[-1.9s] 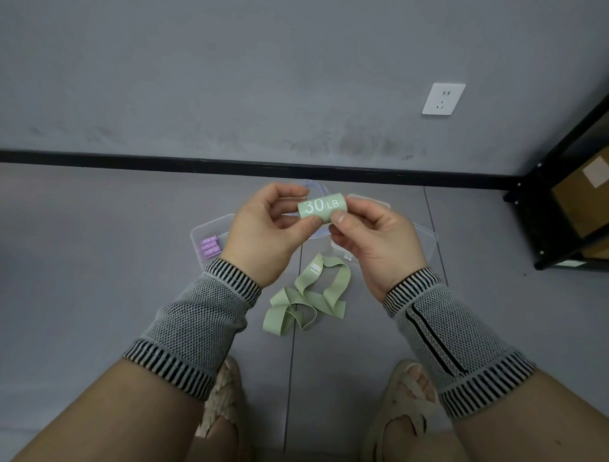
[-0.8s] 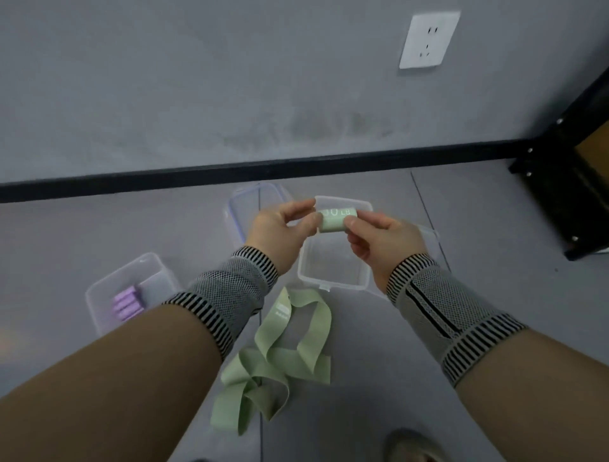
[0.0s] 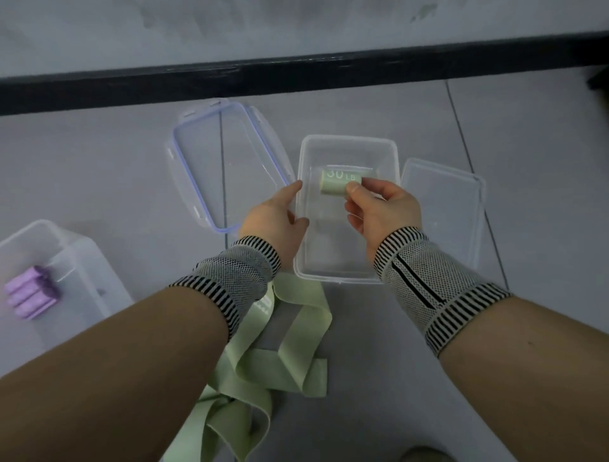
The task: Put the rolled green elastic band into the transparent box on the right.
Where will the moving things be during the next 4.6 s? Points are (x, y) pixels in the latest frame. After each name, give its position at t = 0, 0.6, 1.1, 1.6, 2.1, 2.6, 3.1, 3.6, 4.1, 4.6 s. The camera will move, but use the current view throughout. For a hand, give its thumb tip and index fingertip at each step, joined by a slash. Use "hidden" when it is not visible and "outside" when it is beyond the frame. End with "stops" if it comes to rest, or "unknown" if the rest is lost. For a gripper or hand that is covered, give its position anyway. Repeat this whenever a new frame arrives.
rolled green elastic band marked 30 LB: (341, 182) (349, 202) (336, 199) (336, 198) (336, 198) (335, 199) (337, 199) (336, 198) (336, 196) (332, 205)
left hand: (305, 214)/(300, 174) (327, 220)/(314, 175) (329, 230)/(317, 184) (325, 227)/(316, 182) (324, 228)/(316, 183) (324, 227)/(315, 182) (326, 227)/(316, 181) (325, 228)/(316, 181) (323, 227)/(316, 181) (330, 229)/(308, 185)
right hand: (348, 183)/(357, 180) (356, 202)/(358, 201) (344, 194)/(347, 193) (337, 193)/(338, 201) (337, 196)/(343, 199) (331, 200)/(344, 192) (334, 201)/(348, 194) (333, 199)/(341, 192) (327, 200)/(342, 195) (333, 206)/(354, 188)

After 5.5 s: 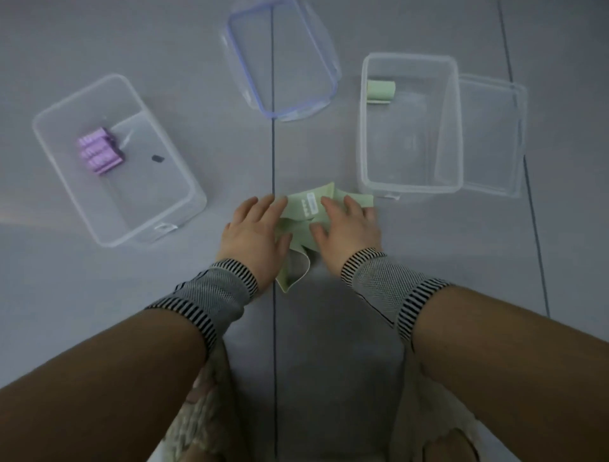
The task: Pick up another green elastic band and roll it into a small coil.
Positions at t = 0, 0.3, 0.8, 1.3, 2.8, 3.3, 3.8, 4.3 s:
green elastic band with HEAVY label: (314, 210) (315, 213) (369, 111) hidden hidden hidden hidden hidden
left hand: (288, 232)/(280, 194) (293, 222)/(292, 190) (290, 9)/outside unknown
right hand: (313, 220)/(323, 194) (323, 213)/(321, 198) (400, 20)/outside unknown

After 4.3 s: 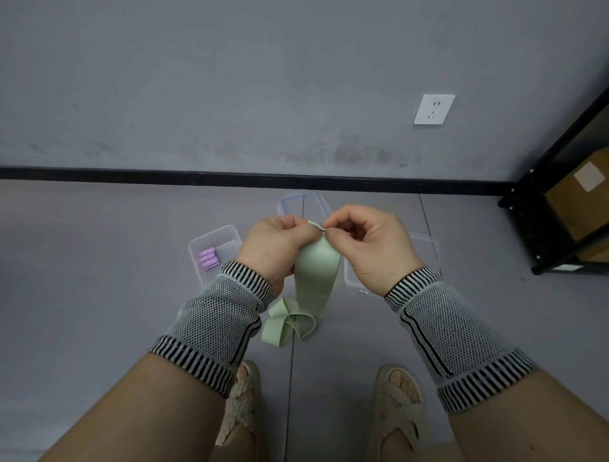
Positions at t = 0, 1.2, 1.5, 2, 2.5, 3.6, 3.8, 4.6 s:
green elastic band with HEAVY label: (317, 264) (318, 270) (326, 269) (321, 263) (321, 256) (317, 256) (318, 255) (320, 243)
left hand: (319, 232)/(319, 235) (321, 224)/(321, 225) (321, 232)/(322, 225) (324, 226)/(320, 220) (317, 225)/(316, 215) (313, 225)/(313, 216) (317, 228)/(316, 217) (310, 218)/(312, 208)
right hand: (325, 231)/(320, 230) (326, 226)/(328, 228) (324, 232)/(328, 228) (325, 226)/(328, 223) (328, 220)/(329, 221) (328, 221)/(331, 211) (326, 219)/(328, 216) (331, 210)/(340, 210)

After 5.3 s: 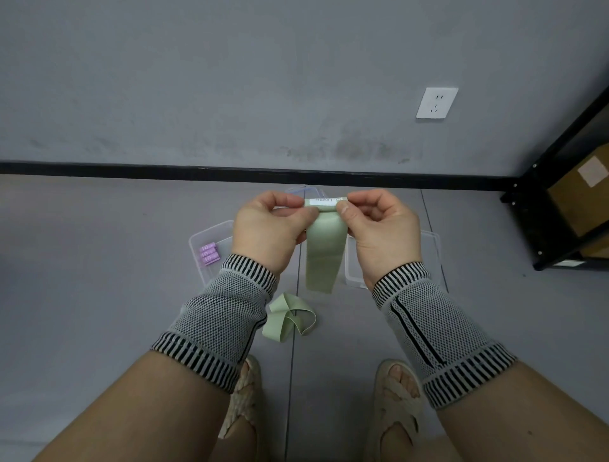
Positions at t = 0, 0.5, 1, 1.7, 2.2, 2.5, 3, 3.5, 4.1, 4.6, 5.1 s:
green elastic band with HEAVY label: (325, 238) (320, 237) (329, 241) (325, 239) (328, 227) (323, 237) (330, 228) (333, 228) (327, 231) (313, 243) (319, 239)
left hand: (314, 208)/(304, 204) (309, 203)/(306, 198) (316, 213)/(313, 196) (312, 211)/(310, 200) (316, 203)/(313, 201) (311, 206)/(306, 199) (318, 209)/(316, 200) (319, 216)/(317, 208) (319, 205)/(314, 200) (314, 221)/(305, 207) (310, 228)/(308, 213)
right hand: (337, 204)/(346, 199) (335, 204)/(344, 198) (339, 205)/(345, 197) (333, 204)/(340, 197) (340, 207)/(346, 195) (336, 205)/(340, 194) (337, 206)/(347, 191) (340, 201)/(341, 195) (339, 213)/(345, 205) (323, 255)/(315, 201) (331, 261)/(327, 210)

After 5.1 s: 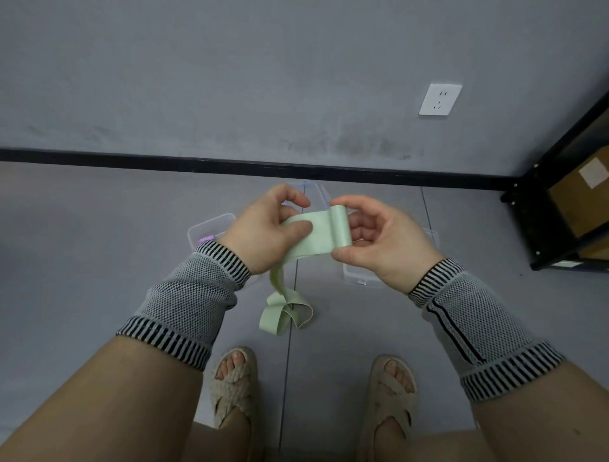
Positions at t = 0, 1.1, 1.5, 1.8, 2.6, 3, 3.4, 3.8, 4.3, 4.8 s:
green elastic band with HEAVY label: (318, 232) (313, 231) (307, 225) (309, 230) (310, 227) (313, 230) (309, 229) (314, 231) (313, 227) (312, 232)
left hand: (310, 221)/(308, 206) (328, 214)/(310, 209) (314, 214)/(305, 208) (319, 219)/(309, 211) (314, 206)/(312, 203) (319, 205)/(309, 204) (308, 210)/(308, 206) (304, 217)/(305, 214) (321, 211)/(310, 203) (321, 220)/(309, 211)
right hand: (329, 254)/(327, 204) (322, 244)/(309, 193) (318, 244)/(313, 191) (315, 251)/(314, 192) (316, 248)/(318, 191) (320, 244)/(312, 193) (322, 248)/(320, 185) (326, 250)/(325, 197) (323, 241)/(312, 193) (315, 251)/(310, 198)

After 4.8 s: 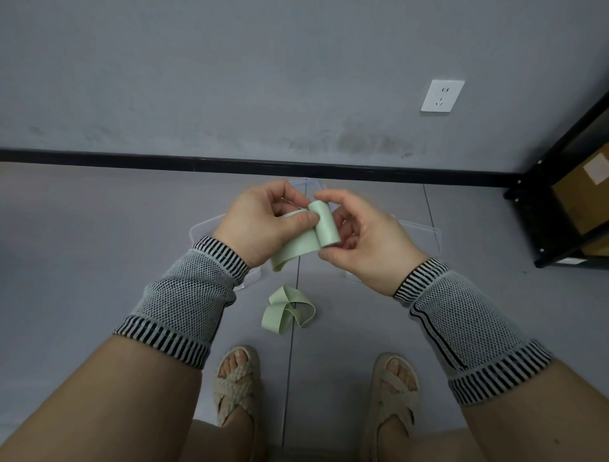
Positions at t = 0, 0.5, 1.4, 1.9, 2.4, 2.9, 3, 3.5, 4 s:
green elastic band with HEAVY label: (313, 231) (317, 234) (313, 226) (325, 216) (326, 219) (310, 228) (310, 235) (319, 223) (324, 228)
left hand: (322, 218)/(310, 209) (304, 216)/(302, 214) (315, 209)/(312, 206) (312, 201)/(315, 205) (325, 205)/(323, 205) (311, 209)/(309, 209) (314, 215)/(314, 214) (311, 211)/(307, 201) (322, 215)/(319, 206)
right hand: (316, 249)/(311, 196) (323, 261)/(327, 216) (327, 218)/(322, 209) (349, 206)/(341, 196) (324, 218)/(343, 195) (317, 252)/(315, 185) (315, 258)/(316, 187) (318, 251)/(322, 203) (323, 251)/(320, 205)

